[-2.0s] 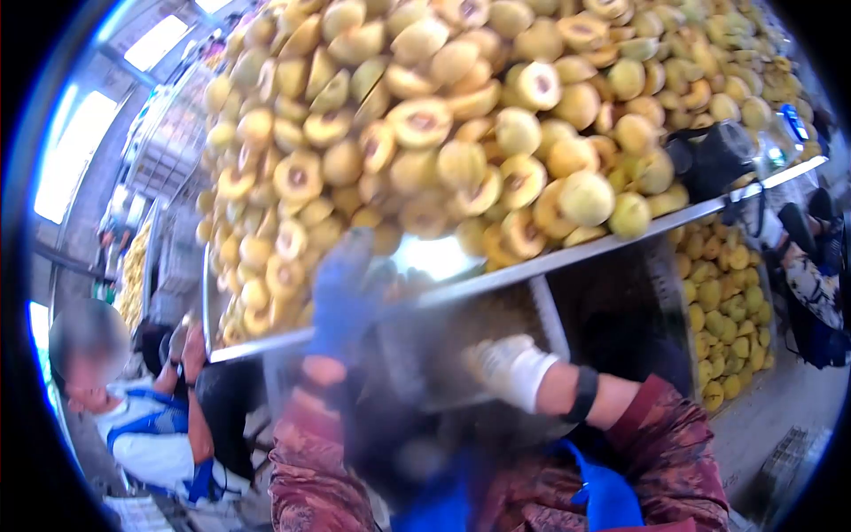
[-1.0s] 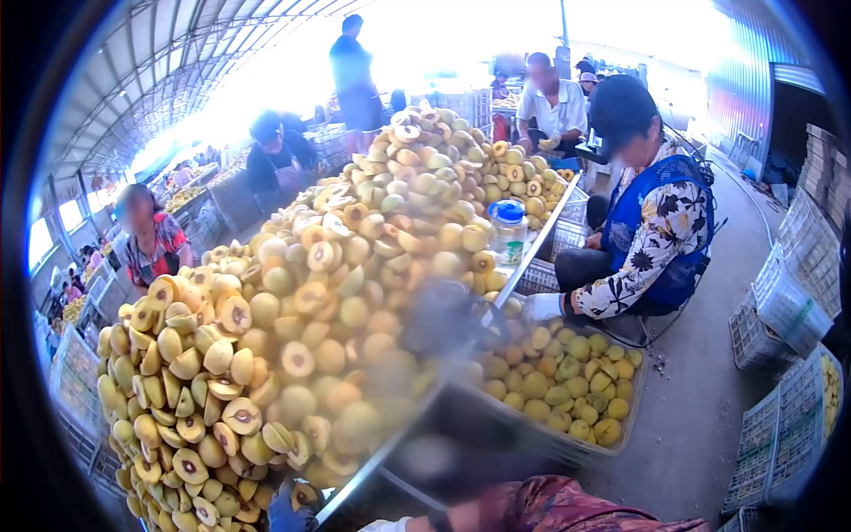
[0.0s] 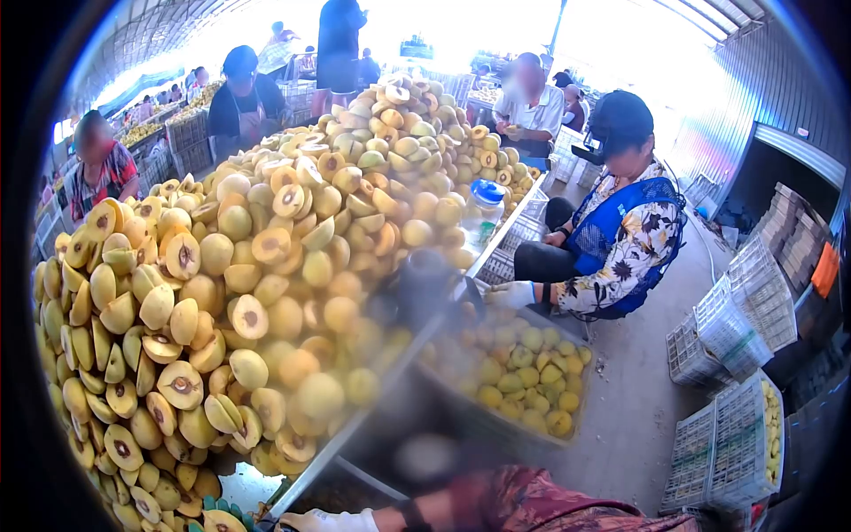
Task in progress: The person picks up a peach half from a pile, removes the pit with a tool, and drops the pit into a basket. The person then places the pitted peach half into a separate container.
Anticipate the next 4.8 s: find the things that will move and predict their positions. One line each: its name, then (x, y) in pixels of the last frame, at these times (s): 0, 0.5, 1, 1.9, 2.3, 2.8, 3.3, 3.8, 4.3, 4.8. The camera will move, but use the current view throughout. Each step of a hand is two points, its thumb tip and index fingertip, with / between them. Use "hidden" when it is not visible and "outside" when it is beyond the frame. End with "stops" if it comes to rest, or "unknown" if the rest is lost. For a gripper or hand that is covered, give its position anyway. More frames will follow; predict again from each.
yellow peach half: (223, 523) outside outside outside outside outside outside outside outside outside
left hand: (238, 490)/(224, 470) outside/(228, 531) outside/(221, 517) outside/(232, 527) outside/(220, 524) outside/(241, 530) outside/(244, 522) outside/(279, 527) outside/(276, 531) outside/(285, 528)
right hand: outside/(276, 528) outside/(262, 523) outside/(269, 531) outside outside outside outside outside outside outside

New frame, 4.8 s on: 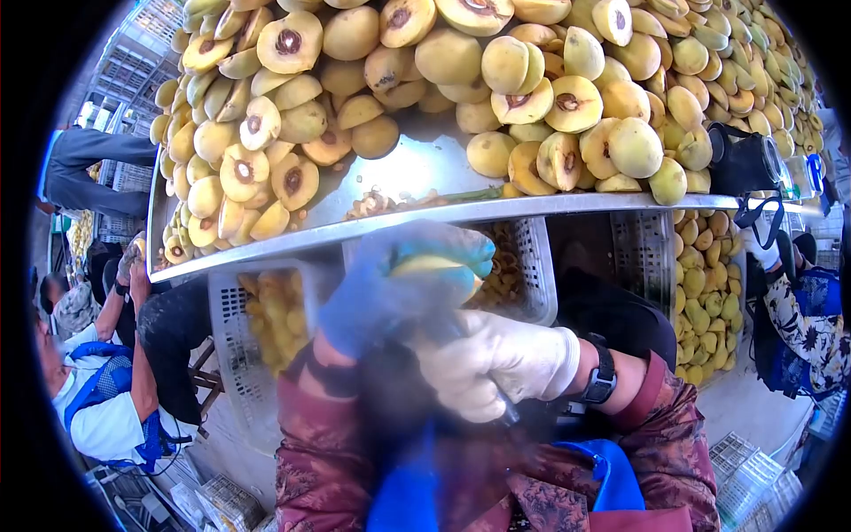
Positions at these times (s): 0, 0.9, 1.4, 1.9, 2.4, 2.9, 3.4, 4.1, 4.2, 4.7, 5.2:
black-handled pitting tool: (468, 356) (482, 352) (480, 349) (439, 298) hidden hidden hidden (557, 218) (553, 212) (550, 187) (467, 240)
yellow peach half: (433, 270) (470, 268) (485, 275) (400, 210) hidden hidden hidden hidden hidden hidden hidden
large yellow peach half: (473, 11) (473, 11) (473, 11) (473, 11) (473, 11) (486, 3) (423, 88) (493, 206) (479, 202) (444, 194) (425, 221)
left hand: (462, 289)/(471, 243) (486, 268)/(497, 241) (452, 252)/(495, 228) (369, 185)/(413, 170) (212, 278)/(184, 253) (481, 89)/(529, 9) (426, 109)/(451, 61) (475, 222)/(453, 127) (419, 202)/(424, 147) (387, 181)/(425, 154) (383, 183)/(426, 170)
right hand: (438, 369)/(452, 368) (451, 365)/(463, 359) (456, 375)/(468, 372) (448, 311)/(449, 287) (487, 290)/(482, 277) (476, 300)/(477, 299) (465, 346)/(473, 312) (533, 201)/(491, 179) (512, 202)/(486, 170) (508, 191)/(522, 168) (448, 264)/(467, 224)

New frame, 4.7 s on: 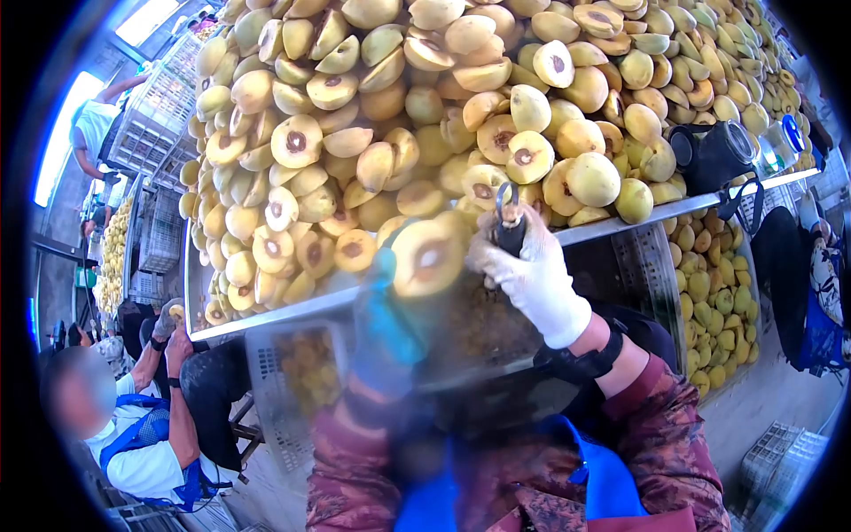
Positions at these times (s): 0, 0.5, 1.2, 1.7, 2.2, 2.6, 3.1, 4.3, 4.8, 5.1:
black-handled pitting tool: (507, 237) (453, 289) hidden hidden (432, 285) hidden hidden (427, 314) (428, 323) (432, 336)
large yellow peach half: (427, 257) (415, 279) hidden hidden (379, 286) (394, 262) (385, 285) (400, 295) (408, 294) (423, 297)
left hand: (381, 253)/(409, 227) (379, 255)/(411, 240) (432, 293)/(425, 260) (454, 309)/(438, 280) (391, 282)/(368, 249) (448, 260)/(434, 221) (365, 261)/(406, 236) (354, 287)/(385, 247) (371, 277)/(394, 246) (396, 280)/(415, 254)
right hand: (473, 247)/(483, 226) (440, 310)/(453, 276) (451, 274)/(438, 281) (454, 298)/(436, 268) (422, 308)/(425, 272) (415, 326)/(425, 285) (425, 327)/(426, 279) (418, 335)/(429, 308) (419, 344)/(425, 315) (423, 355)/(421, 327)

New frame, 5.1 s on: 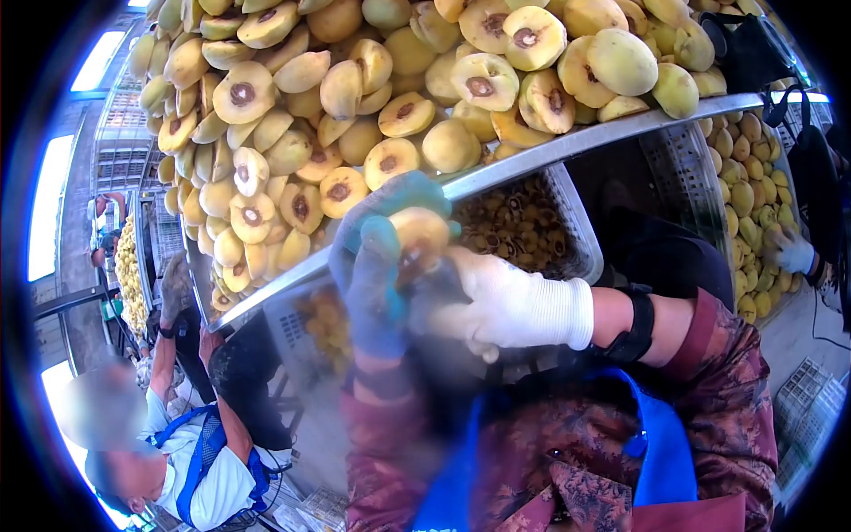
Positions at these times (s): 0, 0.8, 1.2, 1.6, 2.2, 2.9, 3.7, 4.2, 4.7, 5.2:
black-handled pitting tool: (443, 286) (455, 303) (459, 299) (463, 305) (467, 303) hidden hidden hidden hidden (427, 240)
large yellow peach half: (418, 239) (432, 247) (430, 239) (434, 240) (428, 224) hidden hidden hidden hidden hidden
yellow peach half: (391, 162) (391, 162) (391, 162) (391, 162) (391, 162) (391, 162) hidden hidden (345, 222) (356, 233)
left hand: (369, 226)/(400, 184) (438, 239)/(458, 203) (450, 225)/(452, 194) (455, 239)/(464, 210) (389, 206)/(428, 169) (311, 227)/(275, 199) unknown
right hand: (433, 315)/(427, 275) (446, 335)/(450, 314) (441, 333)/(434, 308) (449, 340)/(437, 310) (434, 334)/(445, 322) (486, 283)/(488, 277) unknown

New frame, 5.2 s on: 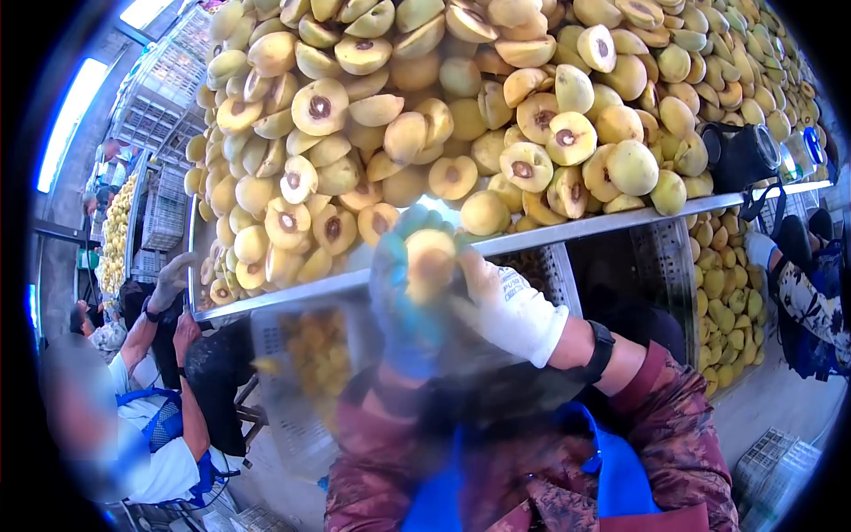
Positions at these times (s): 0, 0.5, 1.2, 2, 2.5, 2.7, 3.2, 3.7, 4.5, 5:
black-handled pitting tool: (459, 283) (467, 299) (517, 336) (496, 311) (485, 299) (486, 291) (485, 283) (469, 293) (473, 323) (523, 343)
yellow peach half: (429, 263) (446, 272) (479, 276) hidden hidden hidden hidden hidden hidden hidden
yellow peach half: (379, 223) (379, 223) (379, 223) (379, 223) (392, 235) (409, 229) (456, 258) (455, 270) (485, 279) (500, 294)
left hand: (400, 251)/(424, 215) (441, 250)/(451, 228) (471, 248)/(498, 232) (336, 261)/(312, 228) (387, 239)/(381, 202) (408, 235)/(392, 190) (408, 228)/(451, 209) (425, 252)/(444, 223) (468, 261)/(478, 241) (453, 271)/(505, 257)
right hand: (452, 302)/(462, 272) (458, 320)/(467, 289) (491, 355)/(501, 353) (515, 334)/(508, 328) (479, 325)/(481, 293) (471, 315)/(475, 279) (476, 300)/(489, 275) (468, 312)/(475, 286) (461, 351)/(456, 332) (512, 366)/(529, 369)

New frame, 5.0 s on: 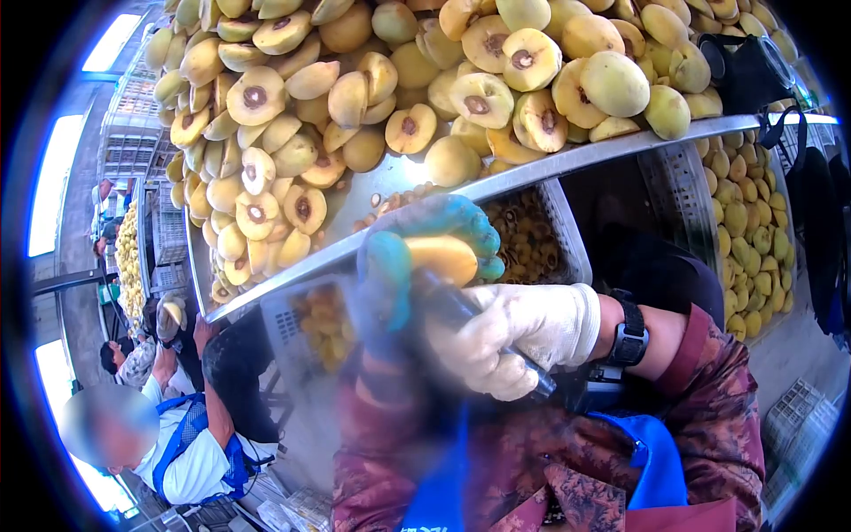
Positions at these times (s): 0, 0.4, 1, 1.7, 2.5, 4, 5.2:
black-handled pitting tool: (472, 319) (469, 344) (441, 324) (429, 321) (441, 368) hidden (433, 252)
yellow peach half: (440, 259) (444, 281) (320, 279) (405, 277) (388, 280) hidden hidden
greenish-yellow peach half: (452, 161) (452, 161) (452, 161) (452, 161) (452, 161) (452, 161) (391, 237)
left hand: (358, 246)/(453, 212) (364, 259)/(459, 223) (257, 260)/(319, 211) (346, 252)/(403, 220) (310, 249)/(383, 210) (335, 234)/(310, 201) (342, 222)/(377, 184)
right hand: (456, 350)/(484, 351) (456, 375)/(470, 374) (436, 348)/(425, 308) (430, 343)/(423, 313) (466, 375)/(452, 357) (492, 301)/(488, 298) (425, 279)/(434, 239)

